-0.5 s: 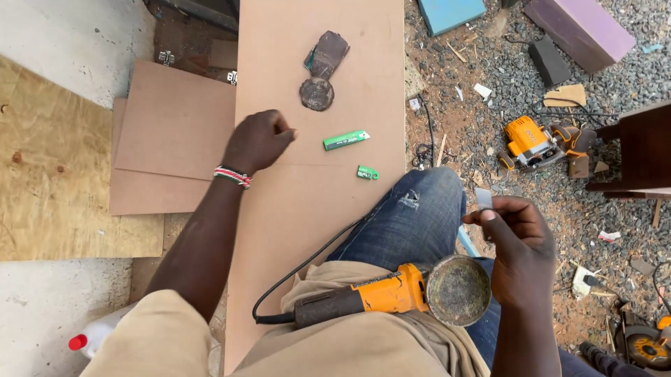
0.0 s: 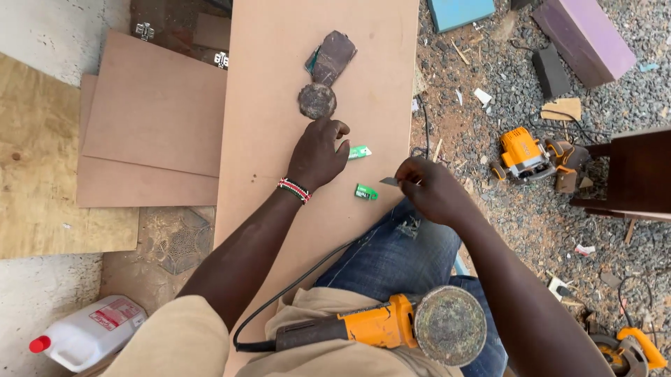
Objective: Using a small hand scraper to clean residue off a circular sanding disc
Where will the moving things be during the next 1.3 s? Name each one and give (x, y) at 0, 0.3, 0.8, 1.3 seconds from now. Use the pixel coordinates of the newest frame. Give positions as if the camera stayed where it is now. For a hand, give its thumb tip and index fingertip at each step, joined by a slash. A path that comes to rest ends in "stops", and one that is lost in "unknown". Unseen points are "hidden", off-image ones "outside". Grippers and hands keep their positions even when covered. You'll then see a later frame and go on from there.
small silver utility blade: (391, 181) (359, 175) (370, 172) (370, 172)
orange angle grinder with sanding disc: (380, 327) (380, 327) (352, 315) (369, 318)
left hand: (344, 144)/(344, 132) (345, 127)/(343, 120) (424, 250)/(441, 225) (466, 281)/(459, 270)
right hand: (404, 183)/(397, 177) (370, 181)/(370, 172) (388, 176)/(393, 160) (441, 325)/(430, 289)

